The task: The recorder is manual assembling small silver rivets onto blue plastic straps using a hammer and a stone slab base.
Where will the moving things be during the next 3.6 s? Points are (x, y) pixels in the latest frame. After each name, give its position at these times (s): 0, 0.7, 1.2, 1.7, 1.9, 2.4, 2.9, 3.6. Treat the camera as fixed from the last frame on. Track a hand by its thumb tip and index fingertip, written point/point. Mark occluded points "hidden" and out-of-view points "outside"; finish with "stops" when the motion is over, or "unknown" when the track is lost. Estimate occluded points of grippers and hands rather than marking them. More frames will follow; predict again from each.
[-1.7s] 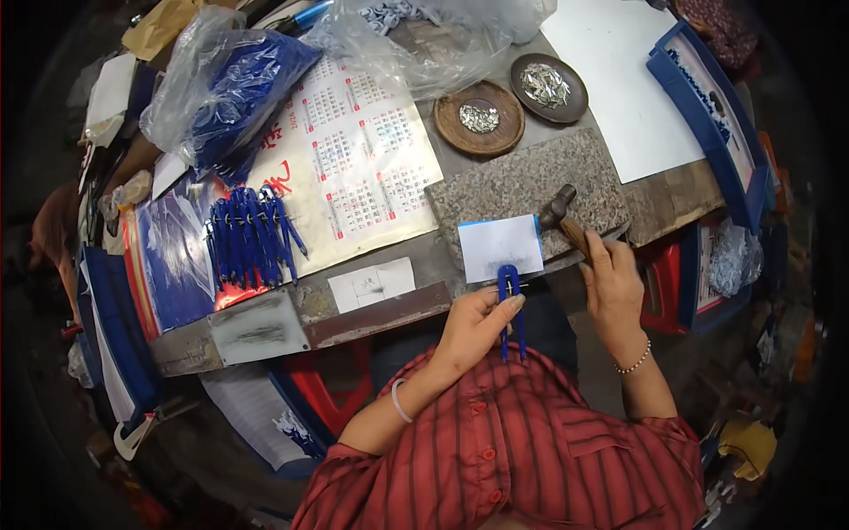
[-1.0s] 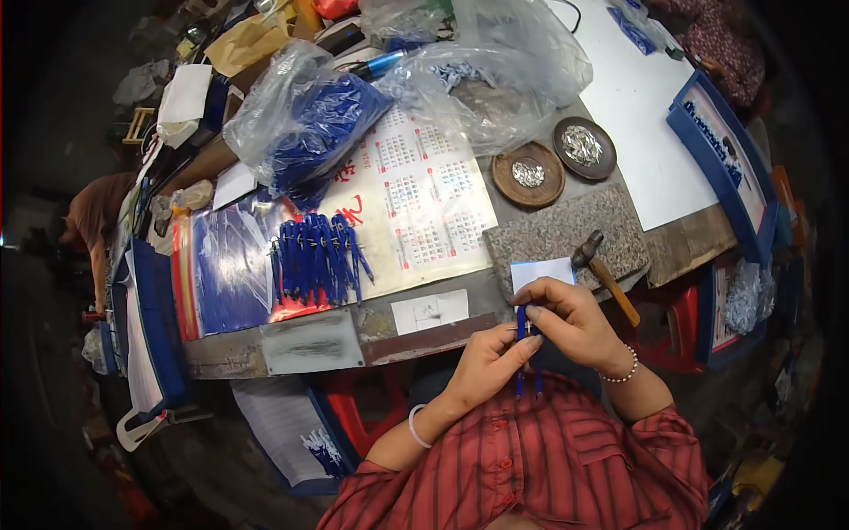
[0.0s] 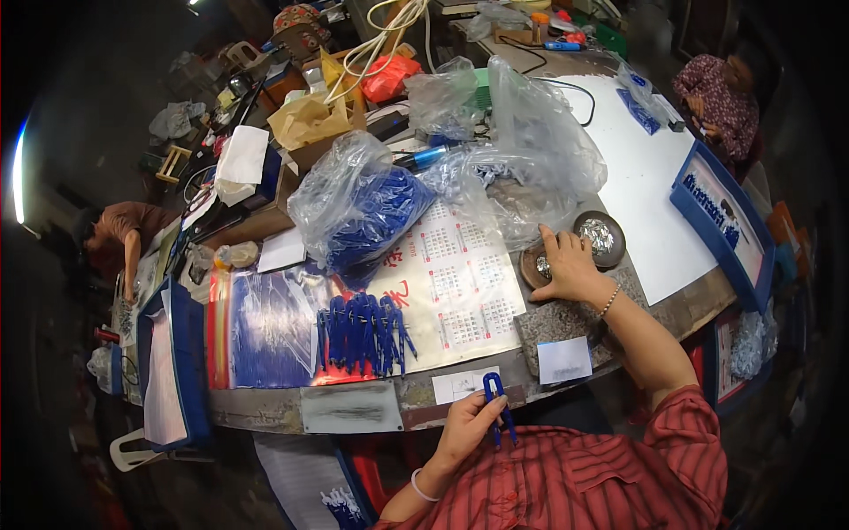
blue plastic compass legs: (497, 401) (482, 402) (457, 395) (460, 403) (465, 397) (493, 403) (500, 425) (507, 427)
light brown wooden dish of rivets: (545, 266) (449, 261) (449, 232) stops
white plastic compass head: hidden hidden hidden hidden hidden (530, 366) (517, 380) (515, 392)
left hand: (501, 401)/(505, 408) (486, 401)/(493, 405) (464, 393)/(470, 382) (463, 401)/(472, 394) (473, 399)/(481, 381) (500, 411)/(507, 388) (508, 424)/(517, 407) (515, 422)/(524, 403)
right hand: (537, 301)/(547, 226) (452, 298)/(445, 229) (496, 206)/(492, 190) (499, 184)/(498, 183) (512, 201)/(510, 195) (528, 358)/(539, 353) (513, 357)/(529, 365) (507, 374)/(528, 373)

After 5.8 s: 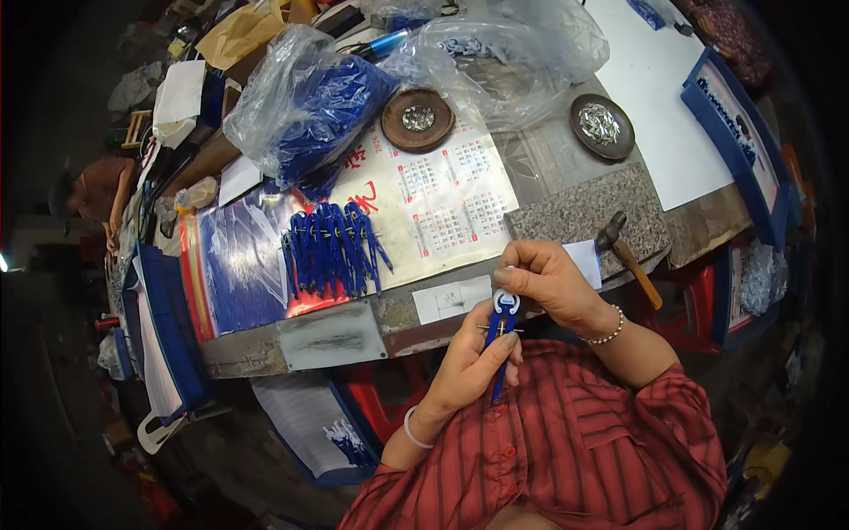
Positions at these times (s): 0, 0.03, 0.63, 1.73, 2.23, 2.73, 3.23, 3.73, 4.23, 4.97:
blue plastic compass legs: (499, 343) (499, 342) (499, 337) (468, 318) (489, 319) (496, 322) (495, 328) (483, 329) (481, 326) (511, 326)
white plastic compass head: (505, 298) (505, 298) (505, 291) (469, 271) (491, 272) (500, 278) (501, 283) (487, 284) (485, 281) (517, 280)
left hand: (511, 338)/(509, 298) (511, 337)/(508, 298) (511, 331)/(507, 293) (479, 309)/(478, 280) (500, 313)/(498, 283) (508, 317)/(501, 283) (508, 323)/(504, 290) (493, 323)/(492, 289) (492, 321)/(490, 287) (524, 321)/(521, 289)
right hand: (500, 274)/(505, 285) (498, 273)/(503, 284) (500, 265)/(501, 274) (620, 132)/(620, 127) (611, 130)/(614, 127) (617, 121)/(620, 121) (545, 182)/(547, 171) (520, 161)/(524, 154) (528, 109)/(524, 102) (609, 124)/(611, 120)

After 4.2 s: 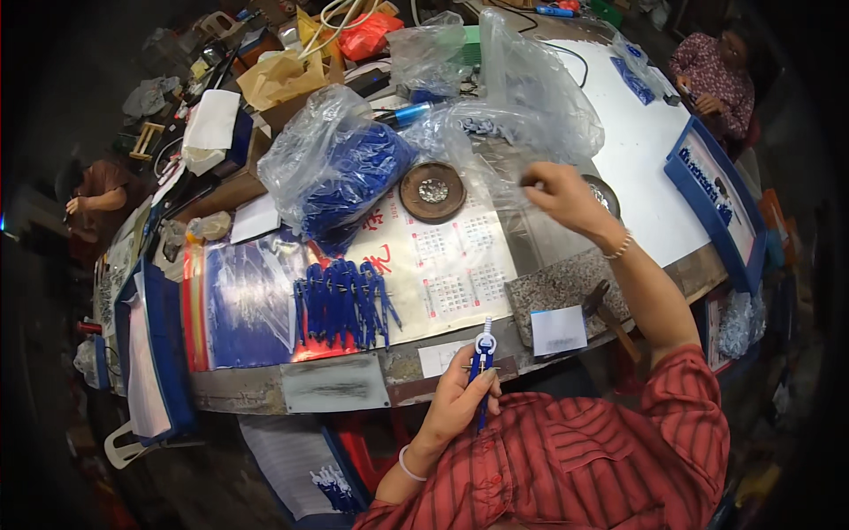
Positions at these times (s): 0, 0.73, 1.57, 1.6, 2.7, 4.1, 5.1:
blue plastic compass legs: (480, 378) (507, 378) (519, 378) (518, 379) (514, 376) (536, 385) (542, 393)
white plastic compass head: (486, 339) (514, 338) (527, 338) (526, 338) (524, 342) (550, 357) (558, 355)
small silver rivet: hidden hidden (588, 237) (585, 246) (528, 355) hidden hidden
left hand: (491, 374)/(489, 345) (519, 374)/(516, 347) (531, 373)/(529, 347) (531, 373)/(529, 347) (528, 376)/(521, 346) (543, 391)/(537, 355) (558, 389)/(554, 358)
right hand: (531, 190)/(528, 183) (597, 201)/(600, 197) (595, 239)/(590, 226) (592, 250)/(587, 239) (540, 360)/(533, 349) (549, 376)/(538, 351) (555, 363)/(546, 355)

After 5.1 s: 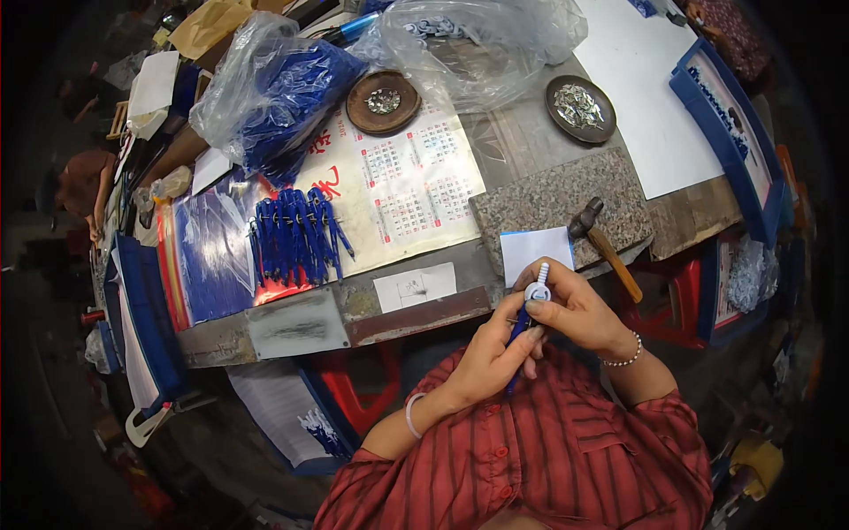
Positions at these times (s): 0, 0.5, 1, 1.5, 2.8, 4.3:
blue plastic compass legs: (519, 337) (526, 338) (510, 328) (507, 318) (505, 320) (511, 333)
white plastic compass head: (539, 289) (539, 291) (520, 282) (514, 274) (512, 272) (521, 287)
left hand: (538, 331)/(536, 291) (539, 331)/(543, 303) (525, 324)/(525, 291) (520, 314)/(517, 276) (518, 315)/(518, 281) (524, 325)/(522, 292)
right hand: (533, 300)/(523, 288) (549, 275)/(522, 288) (596, 204)/(587, 195) (590, 105)/(590, 91) (548, 287)/(549, 281) (537, 305)/(536, 291)

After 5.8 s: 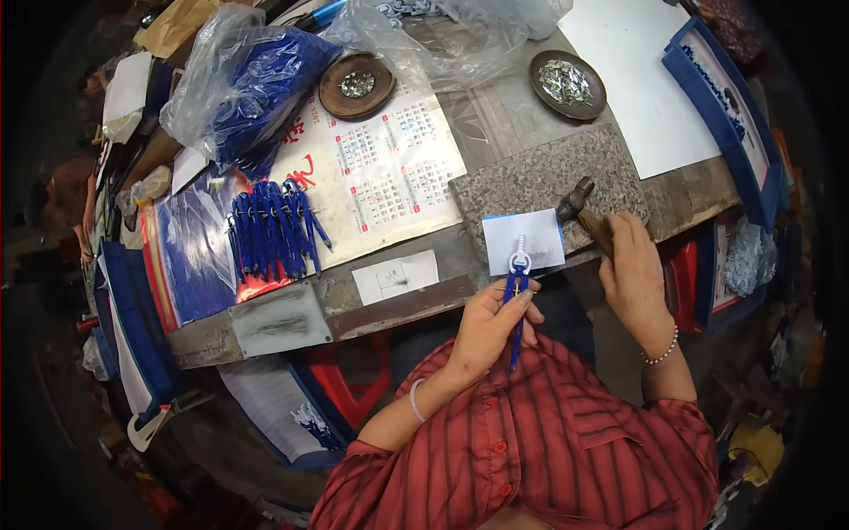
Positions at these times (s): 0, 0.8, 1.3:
wooden-handled hammer: (593, 225) (552, 287) (560, 286)
right hand: (614, 252)/(615, 216) (571, 315)/(556, 268) (576, 315)/(565, 269)

